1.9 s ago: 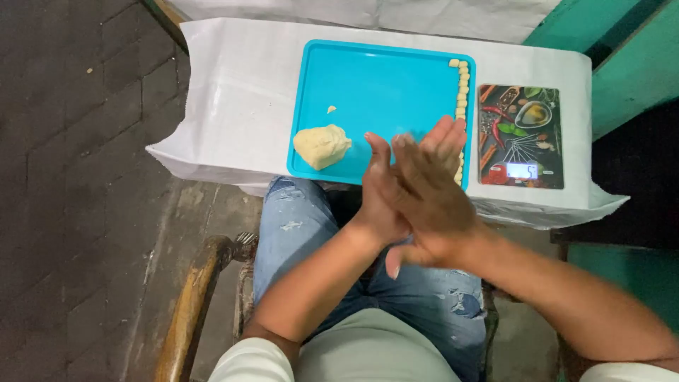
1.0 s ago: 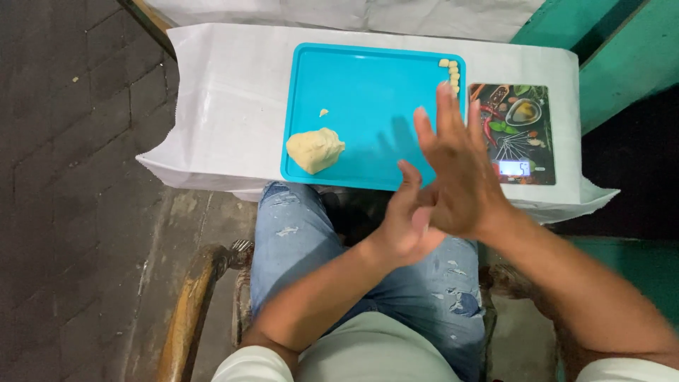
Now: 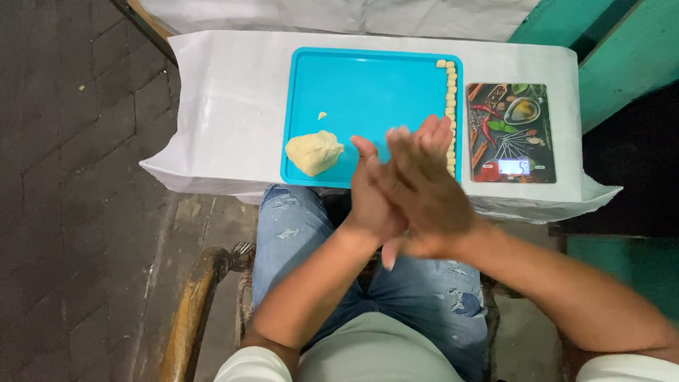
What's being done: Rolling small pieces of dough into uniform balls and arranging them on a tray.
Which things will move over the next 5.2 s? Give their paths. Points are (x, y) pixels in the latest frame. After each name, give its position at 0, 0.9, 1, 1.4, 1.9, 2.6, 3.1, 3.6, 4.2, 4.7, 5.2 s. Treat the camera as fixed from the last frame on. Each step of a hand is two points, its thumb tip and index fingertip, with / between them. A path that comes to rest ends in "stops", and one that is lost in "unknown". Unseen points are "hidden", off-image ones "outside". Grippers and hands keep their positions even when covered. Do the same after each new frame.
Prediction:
left hand: (352, 134)/(436, 117) (401, 169)/(485, 157) (383, 191)/(449, 123) (356, 150)/(440, 131) (347, 138)/(427, 120) (344, 139)/(427, 121) (382, 162)/(414, 132) (375, 189)/(438, 123) (407, 181)/(450, 165) (368, 151)/(456, 142) (338, 139)/(425, 119)
right hand: (381, 267)/(370, 164) (405, 176)/(411, 123) (406, 261)/(391, 151) (401, 230)/(399, 131) (376, 277)/(361, 177) (382, 262)/(367, 161) (373, 301)/(348, 196) (379, 181)/(420, 132) (406, 241)/(405, 133) (405, 230)/(405, 118) (380, 270)/(363, 166)

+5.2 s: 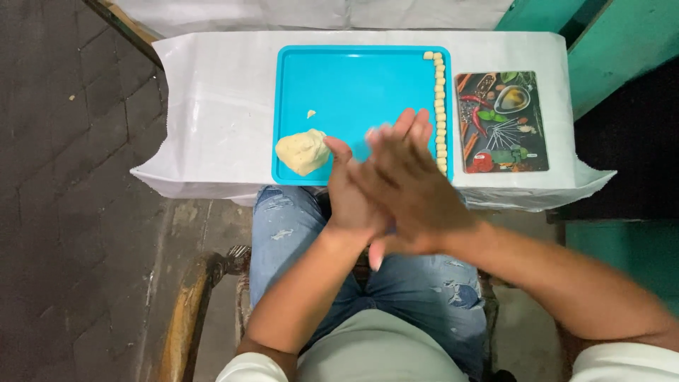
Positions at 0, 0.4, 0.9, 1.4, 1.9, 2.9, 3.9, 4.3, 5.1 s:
left hand: (325, 137)/(413, 113) (366, 285)/(350, 176) (388, 179)/(451, 167) (343, 146)/(428, 123) (364, 274)/(345, 172) (389, 186)/(402, 116) (363, 130)/(425, 114) (399, 160)/(420, 160) (398, 163)/(415, 173)
right hand: (373, 267)/(351, 164) (385, 270)/(368, 152) (389, 188)/(391, 122) (388, 230)/(384, 127) (376, 276)/(360, 153) (439, 212)/(423, 95) (400, 163)/(390, 158) (401, 162)/(399, 155) (406, 169)/(390, 154)

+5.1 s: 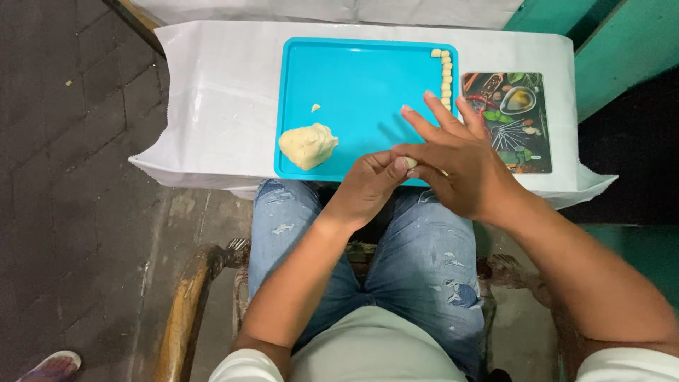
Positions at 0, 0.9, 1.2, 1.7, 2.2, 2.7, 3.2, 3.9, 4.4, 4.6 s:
small dough piece: (410, 162) (412, 165) (416, 170) (416, 172) (418, 175) (417, 174) (417, 177) (442, 85) (440, 62) (439, 63)
left hand: (405, 160)/(421, 170) (409, 169)/(424, 156) (414, 175)/(422, 171) (414, 174)/(423, 173) (416, 177)/(421, 182) (415, 174)/(428, 176) (414, 177)/(415, 191) (409, 197)/(422, 190) (418, 216)/(429, 210) (417, 213)/(428, 209)
right hand: (412, 166)/(397, 150) (410, 175)/(398, 157) (413, 174)/(405, 167) (418, 175)/(397, 162) (417, 181)/(402, 171) (418, 181)/(396, 161) (411, 187)/(402, 179) (441, 90)/(441, 80) (442, 58)/(445, 50) (443, 58)/(449, 57)

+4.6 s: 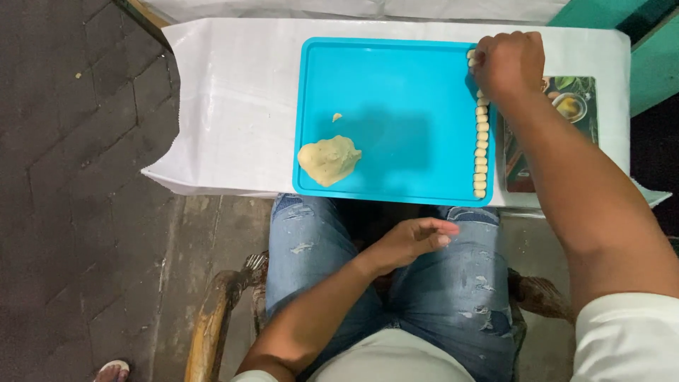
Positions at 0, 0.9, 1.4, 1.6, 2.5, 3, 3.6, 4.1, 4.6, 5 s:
small dough piece: hidden hidden hidden hidden (360, 168) (388, 145) (543, 63) (602, 83) (600, 85) (574, 100)
left hand: (447, 239)/(457, 230) (358, 159)/(355, 135) (349, 157)/(352, 142) (349, 157)/(351, 143) (345, 156)/(349, 141) (346, 155)/(350, 140) stops
right hand: (476, 56)/(483, 55) (360, 158)/(362, 146) (352, 154)/(360, 152) (355, 156)/(360, 151) (356, 169)/(361, 169) (387, 145)/(392, 145) (550, 53)/(535, 55) (609, 66)/(606, 75) (599, 76)/(598, 75) (595, 86)/(594, 83)

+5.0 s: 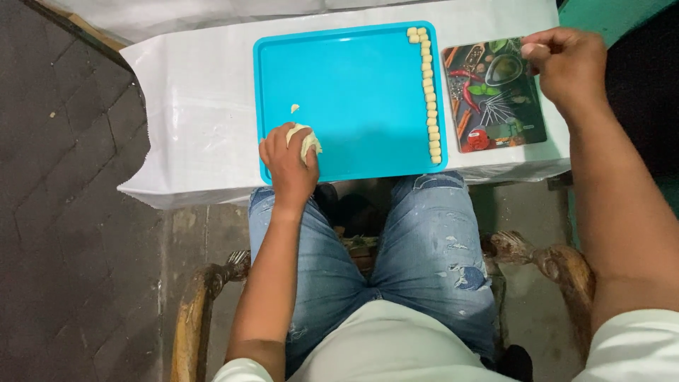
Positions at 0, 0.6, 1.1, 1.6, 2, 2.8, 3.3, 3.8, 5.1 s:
small dough piece: (507, 63) (486, 86) (486, 86) (486, 86) (486, 85) (400, 127) (380, 156) (375, 161) hidden
left hand: (310, 146)/(311, 133) (309, 148)/(311, 132) (310, 148)/(312, 133) (310, 148)/(311, 132) (310, 148)/(311, 133) (374, 155)/(369, 136) (376, 164)/(374, 153) (369, 164)/(370, 162) (340, 152)/(342, 128)
right hand: (523, 47)/(522, 44) (521, 55)/(519, 52) (521, 49)/(523, 46) (512, 59)/(515, 52) (484, 88)/(492, 74) (407, 133)/(398, 120) (390, 161)/(380, 157) (382, 161)/(374, 160) (366, 169)/(364, 159)

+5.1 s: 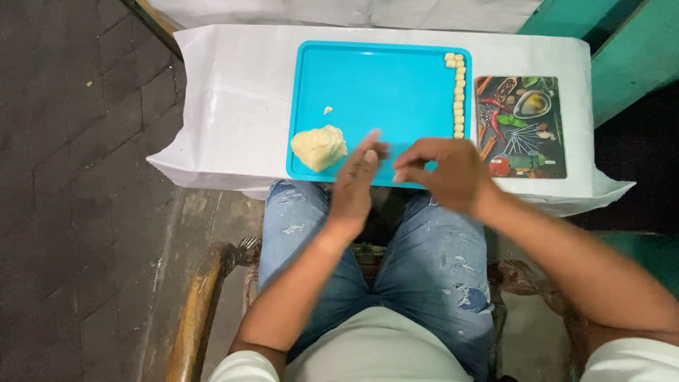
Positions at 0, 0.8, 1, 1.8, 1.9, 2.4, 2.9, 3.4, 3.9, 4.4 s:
left hand: (371, 156)/(375, 134) (338, 148)/(411, 126) (342, 142)/(415, 134) (362, 160)/(441, 138) (333, 140)/(417, 125) (332, 139)/(418, 127) (341, 137)/(425, 123) (345, 145)/(424, 128) (368, 151)/(443, 140) (393, 164)/(459, 153)
right hand: (394, 175)/(394, 165) (346, 279)/(327, 191) (360, 250)/(347, 159) (342, 311)/(309, 212) (359, 284)/(336, 200) (369, 284)/(347, 184) (358, 281)/(337, 187) (358, 295)/(328, 200) (355, 311)/(320, 214) (357, 305)/(329, 201)

